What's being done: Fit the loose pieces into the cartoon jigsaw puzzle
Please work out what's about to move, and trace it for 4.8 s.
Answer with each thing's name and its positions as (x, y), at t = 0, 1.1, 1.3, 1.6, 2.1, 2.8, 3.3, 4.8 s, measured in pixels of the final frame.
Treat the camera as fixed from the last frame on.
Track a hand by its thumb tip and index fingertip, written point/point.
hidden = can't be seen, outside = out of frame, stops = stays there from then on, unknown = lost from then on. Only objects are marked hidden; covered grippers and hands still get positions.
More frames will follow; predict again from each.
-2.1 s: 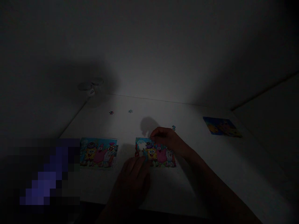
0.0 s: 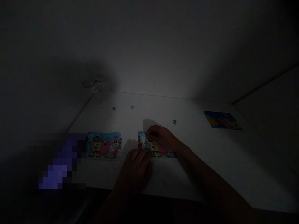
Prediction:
right hand: (149, 137)/(147, 136) (149, 137)/(147, 136) (149, 137)/(147, 137) (149, 138)/(146, 138) (149, 140)/(146, 140) (149, 138)/(145, 137) (150, 138)/(147, 138) (176, 124)/(176, 122)

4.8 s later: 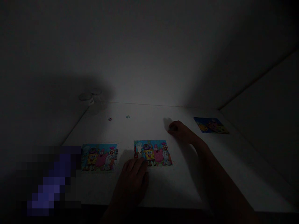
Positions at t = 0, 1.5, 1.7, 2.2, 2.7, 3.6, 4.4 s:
teal patterned jigsaw piece: (169, 129) (155, 131) hidden hidden hidden (157, 131) (157, 131)
pale blue jigsaw piece: (128, 116) (128, 116) (128, 116) (127, 117) (139, 136) (139, 144) (138, 144)
right hand: (170, 131)/(170, 129) (159, 129)/(157, 129) (143, 125)/(140, 122) (128, 120)/(127, 117) (139, 136)/(139, 135) (141, 145)/(138, 145) (141, 145)/(137, 145)

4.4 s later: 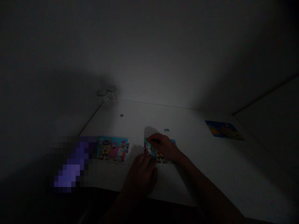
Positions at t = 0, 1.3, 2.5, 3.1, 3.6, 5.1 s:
teal patterned jigsaw piece: (166, 130) (166, 130) (166, 130) (167, 130) (166, 130) (152, 144)
right hand: (151, 141)/(147, 141) (149, 145)/(148, 145) (175, 130)/(171, 128) (168, 132)/(167, 131) (167, 132)/(165, 129) (153, 147)/(152, 146)

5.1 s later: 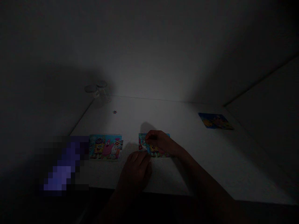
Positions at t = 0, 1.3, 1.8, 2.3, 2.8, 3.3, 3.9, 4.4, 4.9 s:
right hand: (147, 142)/(146, 141) (147, 148)/(144, 145) (148, 142)/(146, 141) (147, 139)/(144, 135) (147, 140)/(147, 139) (145, 142)/(143, 142) (145, 147)/(143, 144) (146, 148)/(142, 143) (147, 146)/(144, 149)

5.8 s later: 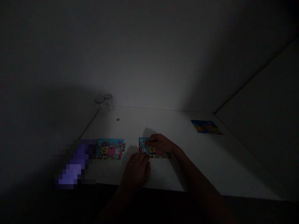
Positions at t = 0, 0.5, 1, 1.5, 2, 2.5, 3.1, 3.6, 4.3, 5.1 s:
dark multicolored jigsaw piece: (118, 119) (118, 119) (121, 121) (147, 138) (145, 143) (146, 147) (141, 150) stops
right hand: (146, 144)/(145, 146) (130, 125)/(129, 122) (121, 122)/(120, 122) (146, 139)/(147, 140) (147, 145)/(145, 144) (146, 147)/(146, 146) (144, 150)/(140, 151) (144, 151)/(140, 152) (147, 145)/(143, 147) (148, 154)/(144, 157)

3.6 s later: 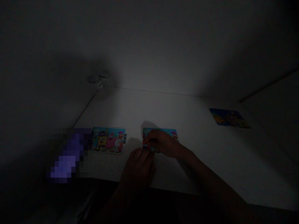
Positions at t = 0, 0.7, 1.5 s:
right hand: (149, 144)/(144, 145) (153, 138)/(148, 140) (154, 149)/(148, 153)

